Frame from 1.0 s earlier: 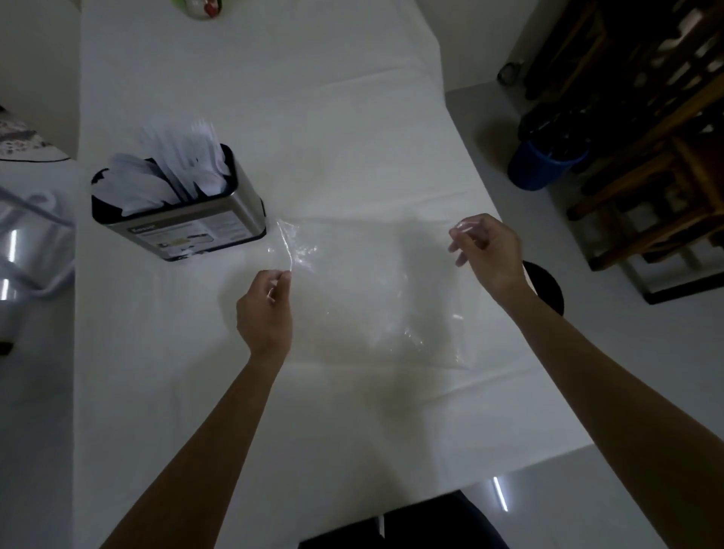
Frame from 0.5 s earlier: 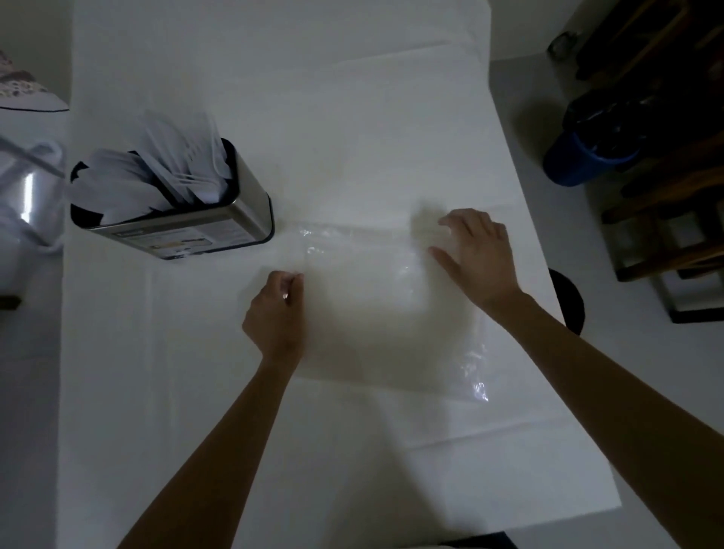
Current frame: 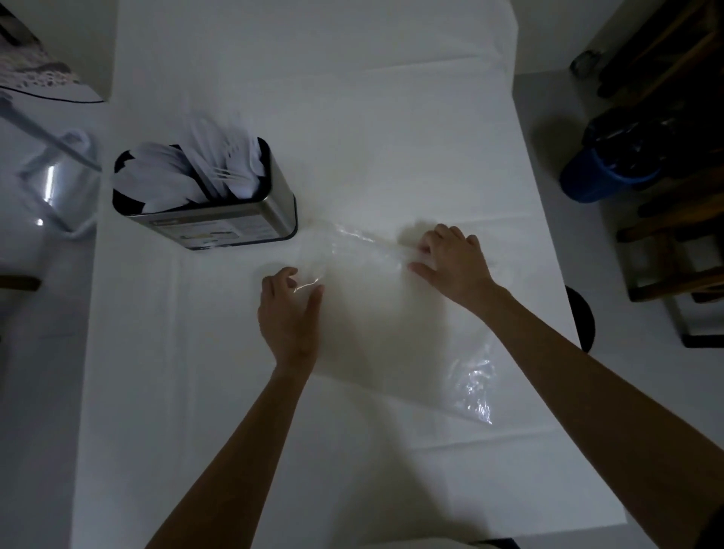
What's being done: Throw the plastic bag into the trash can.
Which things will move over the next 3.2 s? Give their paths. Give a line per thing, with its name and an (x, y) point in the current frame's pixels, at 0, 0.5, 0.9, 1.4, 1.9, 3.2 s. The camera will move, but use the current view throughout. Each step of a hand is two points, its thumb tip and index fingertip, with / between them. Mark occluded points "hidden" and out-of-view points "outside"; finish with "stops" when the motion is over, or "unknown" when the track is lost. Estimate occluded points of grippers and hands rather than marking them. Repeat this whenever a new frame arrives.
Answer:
clear plastic bag: (398, 320) (384, 387) (413, 423) (618, 482) outside (554, 349)
left hand: (317, 285)/(294, 271) (296, 353)/(249, 340) (320, 431)/(318, 417) (538, 473)/(538, 480) (721, 443)/(707, 439) (532, 342)/(519, 335)
right hand: (410, 258)/(423, 246) (442, 336)/(435, 334) (496, 432)/(487, 425) (723, 486)/(715, 483) outside (581, 343)/(580, 346)

